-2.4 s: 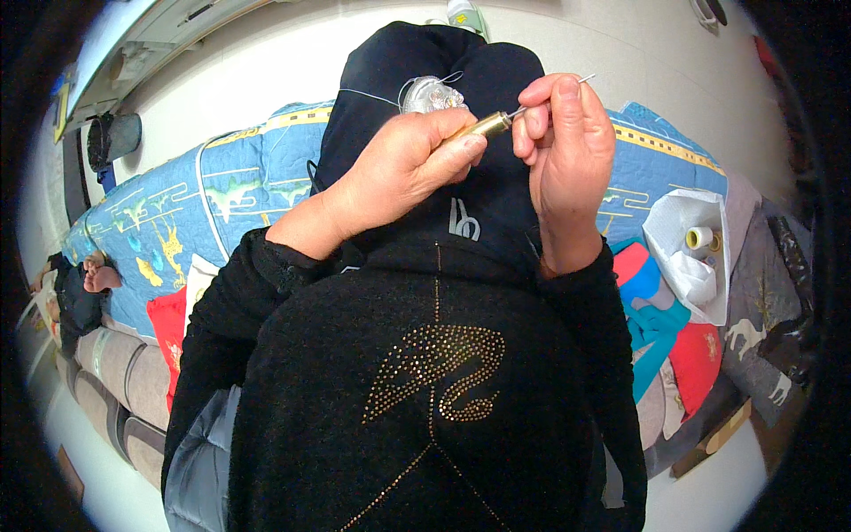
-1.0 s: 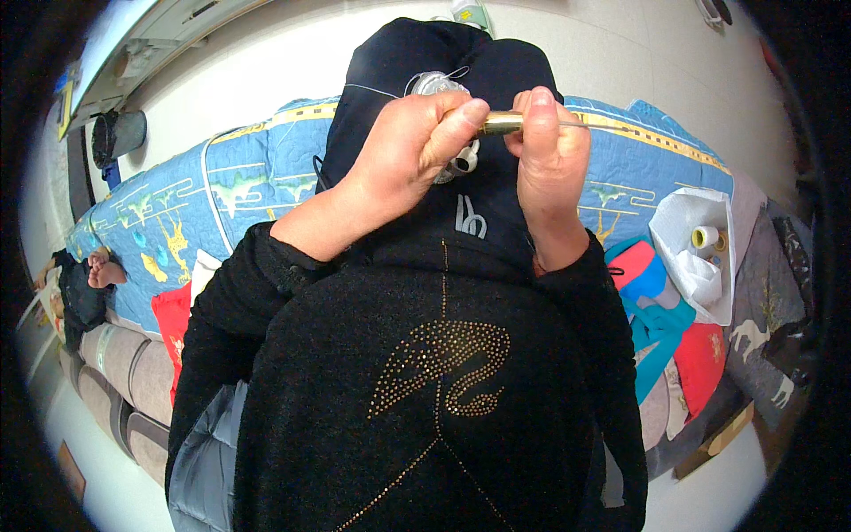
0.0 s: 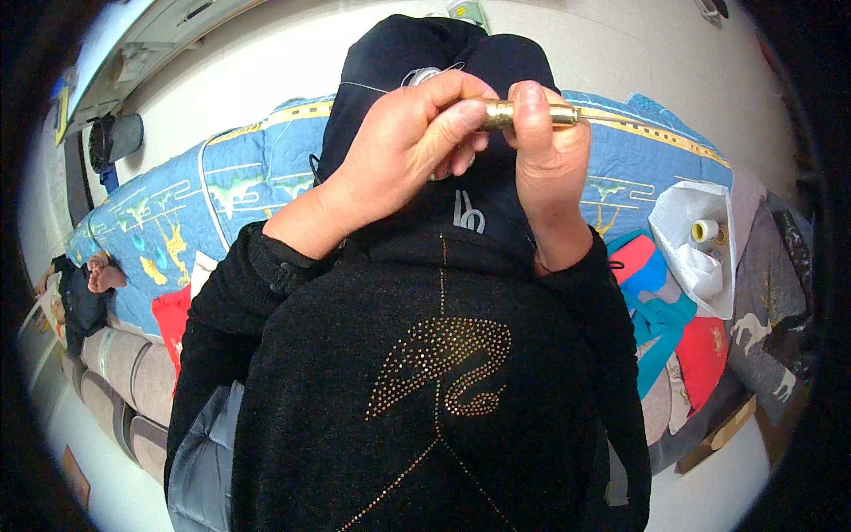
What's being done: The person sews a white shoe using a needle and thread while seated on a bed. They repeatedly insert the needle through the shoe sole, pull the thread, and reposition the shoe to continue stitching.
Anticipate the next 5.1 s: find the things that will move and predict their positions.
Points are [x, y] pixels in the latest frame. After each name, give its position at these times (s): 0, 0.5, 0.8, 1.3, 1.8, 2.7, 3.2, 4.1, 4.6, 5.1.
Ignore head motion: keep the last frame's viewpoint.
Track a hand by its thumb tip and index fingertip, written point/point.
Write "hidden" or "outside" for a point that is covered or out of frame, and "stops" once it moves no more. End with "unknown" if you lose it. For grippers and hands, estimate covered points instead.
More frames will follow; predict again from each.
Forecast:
brass-handled sewing awl: [508, 114] [502, 99] [503, 102] [509, 107] [514, 97] [493, 97] [486, 82] [484, 104] [444, 150] [441, 151]
small white shoe with rhinestone bow: [425, 78] [425, 78] [425, 78] [425, 78] [425, 78] [425, 78] [425, 78] [441, 128] [409, 144] [406, 147]
white thread: [370, 88] [370, 88] [370, 88] [370, 88] [370, 88] [370, 88] [370, 88] [458, 78] [421, 77] [362, 99]
left hand: [480, 109]/[494, 109] [453, 85]/[483, 101] [453, 89]/[480, 101] [471, 104]/[479, 106] [478, 115]/[479, 76] [474, 128]/[483, 116] [476, 116]/[455, 96] [423, 94]/[423, 79] [379, 89]/[404, 94] [297, 85]/[310, 97]
right hand: [524, 83]/[509, 126] [623, 97]/[596, 81] [599, 93]/[577, 82] [544, 90]/[522, 92] [558, 85]/[532, 90] [519, 89]/[482, 70] [508, 64]/[474, 64] [460, 109]/[464, 94] [431, 165]/[420, 133] [430, 169]/[418, 142]

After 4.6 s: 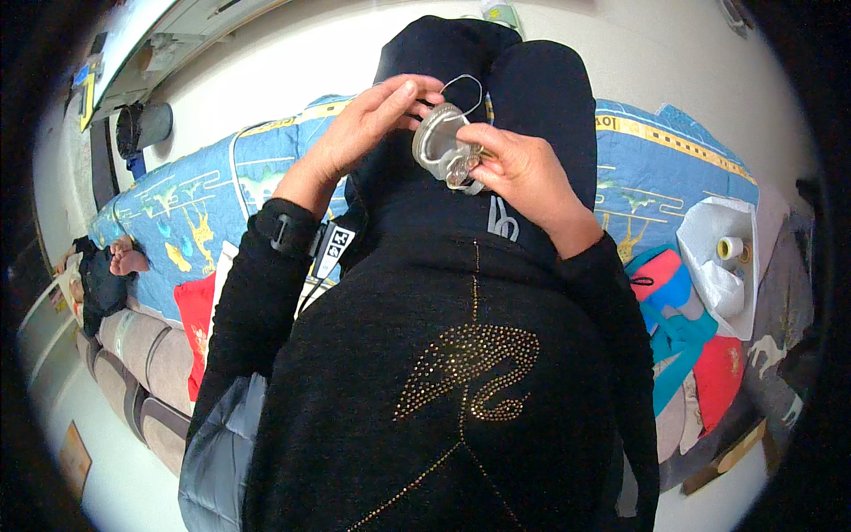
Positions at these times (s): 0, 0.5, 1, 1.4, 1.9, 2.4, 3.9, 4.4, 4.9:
brass-handled sewing awl: [481, 154] [479, 156] [467, 159] [482, 158] [494, 163] [489, 140] [486, 152] [492, 154] [512, 198]
small white shoe with rhinestone bow: [447, 146] [445, 150] [434, 152] [442, 149] [426, 164] [422, 174] [418, 166] [422, 168] [441, 183]
white thread: [463, 80] [403, 100] [395, 100] [414, 89] [407, 93] [420, 77] [411, 70] [412, 71] [427, 89]
left hand: [419, 90]/[443, 96] [336, 81]/[349, 94] [343, 113]/[312, 77] [434, 180]/[451, 111] [396, 134]/[451, 104] [393, 120]/[436, 103] [359, 83]/[449, 106] [365, 88]/[451, 109] [416, 151]/[470, 127]
right hand: [468, 169]/[458, 136] [467, 172]/[456, 145] [458, 176]/[448, 146] [461, 178]/[455, 146] [459, 193]/[442, 139] [458, 148]/[452, 122] [492, 159]/[458, 116] [496, 159]/[464, 123] [521, 207]/[488, 169]

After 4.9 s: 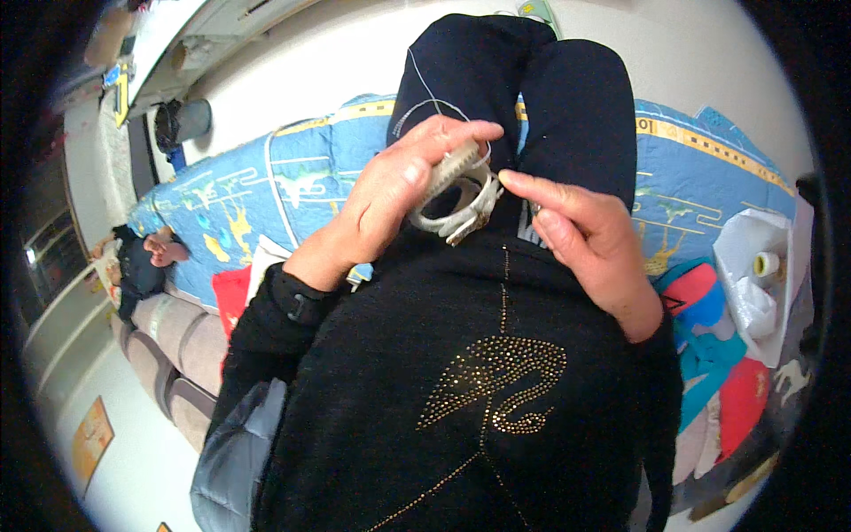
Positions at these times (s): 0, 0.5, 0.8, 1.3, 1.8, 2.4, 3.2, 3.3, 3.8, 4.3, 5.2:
brass-handled sewing awl: [535, 209] [551, 253] [544, 258] hidden hidden hidden hidden hidden [534, 257] [507, 262] [528, 241]
small white shoe with rhinestone bow: [456, 194] [472, 241] [473, 246] [476, 259] [476, 266] [477, 272] [479, 276] [478, 276] [479, 248] [460, 259] [470, 237]
white thread: [433, 101] [429, 140] [428, 140] [432, 146] [435, 151] [439, 153] [438, 156] [438, 155] [456, 148] [458, 151] [463, 146]
left hand: [427, 163]/[491, 134] [490, 274]/[518, 222] [491, 285]/[517, 234] [490, 295]/[522, 239] [487, 308]/[528, 248] [489, 312]/[538, 262] [486, 324]/[539, 274] [487, 324]/[539, 276] [492, 292]/[535, 215] [468, 299]/[515, 230] [481, 272]/[514, 176]
right hand: [543, 218]/[509, 178] [548, 262]/[525, 240] [544, 267]/[524, 248] [537, 274]/[516, 253] [531, 279]/[515, 264] [529, 286]/[514, 272] [527, 293]/[513, 279] [527, 294]/[514, 280] [533, 268]/[518, 249] [517, 273]/[499, 252] [527, 247]/[514, 228]

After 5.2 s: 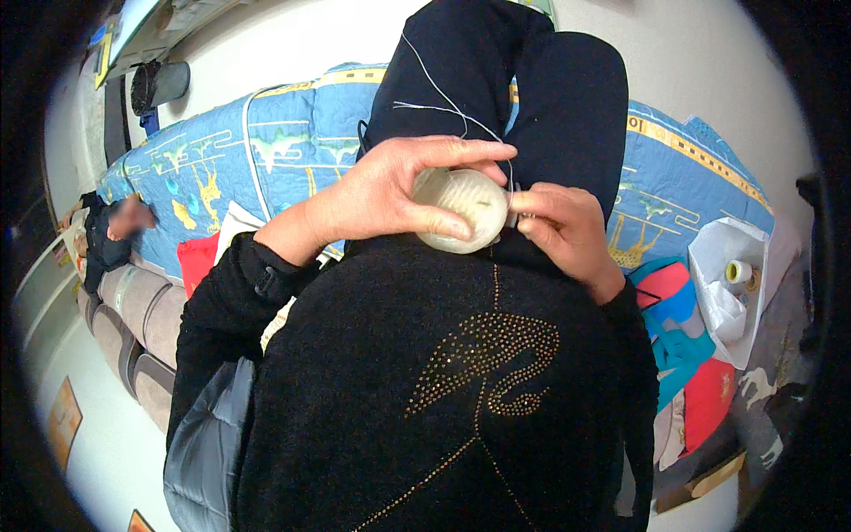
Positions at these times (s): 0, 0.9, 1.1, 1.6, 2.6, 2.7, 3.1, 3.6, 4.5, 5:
brass-handled sewing awl: [516, 219] [529, 162] [526, 149] hidden hidden hidden hidden hidden hidden hidden
small white shoe with rhinestone bow: [460, 209] [482, 170] [474, 165] [456, 157] [476, 182] [473, 179] [476, 169] [466, 166] [476, 178] [478, 165]
white thread: [463, 116] [497, 108] [485, 102] [459, 80] [472, 91] [472, 91] [491, 131] [478, 167] [476, 101] [478, 104]
left hand: [470, 245]/[510, 152] [487, 176]/[509, 140] [469, 159]/[490, 128] [435, 112]/[434, 100] [475, 136]/[511, 138] [478, 142]/[505, 153] [469, 135]/[481, 147] [468, 155]/[492, 93] [479, 148]/[505, 138] [480, 153]/[489, 159]
right hand: [514, 225]/[503, 205] [527, 169]/[519, 154] [541, 149]/[527, 128] [472, 124]/[458, 118] [498, 171]/[491, 159] [503, 169]/[496, 155] [506, 161]/[502, 153] [493, 191]/[486, 183] [490, 170]/[497, 158] [504, 157]/[510, 153]

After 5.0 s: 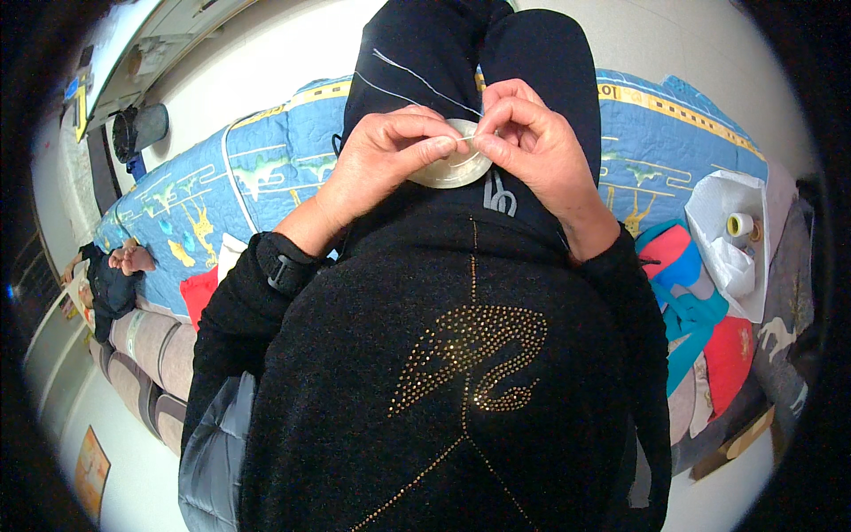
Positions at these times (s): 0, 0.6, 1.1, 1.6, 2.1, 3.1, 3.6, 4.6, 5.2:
brass-handled sewing awl: hidden hidden hidden [494, 134] [498, 133] [506, 130] [483, 138] [482, 197] [493, 203]
small white shoe with rhinestone bow: [449, 160] [454, 163] [453, 162] [458, 159] [463, 159] [454, 158] [438, 157] [411, 207] [413, 211]
white thread: [439, 98] [454, 131] [448, 101] [446, 98] [442, 93] [442, 91] [438, 91] [430, 134] [448, 153]
left hand: [450, 147]/[461, 151] [448, 128]/[470, 117] [448, 132]/[461, 129] [458, 141]/[456, 141] [463, 149]/[457, 157] [448, 145]/[445, 155] [431, 141]/[431, 147] [418, 192]/[410, 195] [414, 196]/[405, 203]
right hand: [474, 147]/[480, 142] [467, 146]/[473, 140] [469, 140]/[479, 137] [488, 115]/[481, 113] [483, 124]/[476, 125] [478, 134]/[472, 122] [477, 150]/[478, 139] [483, 204]/[482, 216] [531, 162]/[515, 142]

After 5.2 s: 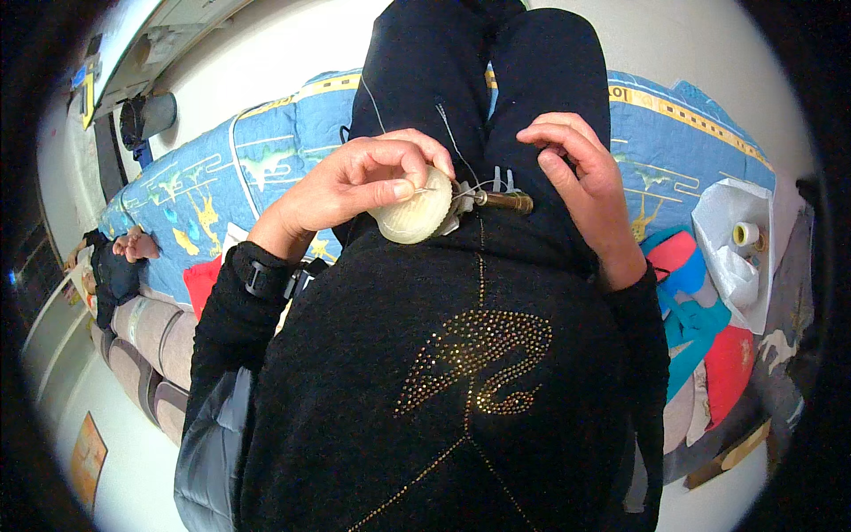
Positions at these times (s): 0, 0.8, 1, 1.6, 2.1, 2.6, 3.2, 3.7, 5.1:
brass-handled sewing awl: [500, 201] [489, 169] [491, 173] [491, 197] [510, 241] [517, 254] [524, 259] [522, 236] [497, 263]
small white shoe with rhinestone bow: [419, 206] [409, 190] [410, 195] [408, 209] [423, 238] [425, 244] [427, 247] [431, 218] [429, 240]
white thread: [456, 149] [533, 179] [452, 174] [448, 195] [439, 227] [442, 236] [444, 241] [421, 199] [422, 233]
left hand: [420, 191]/[411, 197] [394, 176]/[398, 178] [396, 180]/[399, 182] [401, 193]/[402, 196] [426, 226]/[426, 231] [430, 235]/[425, 239] [429, 239]/[425, 241] [432, 270]/[462, 184] [441, 285]/[456, 214]
right hand: [540, 161]/[524, 141] [581, 182]/[581, 172] [542, 149]/[536, 129] [483, 210]/[474, 201] [501, 261]/[491, 236] [506, 271]/[497, 248] [517, 278]/[504, 259] [513, 247]/[500, 230] [517, 287]/[492, 257]

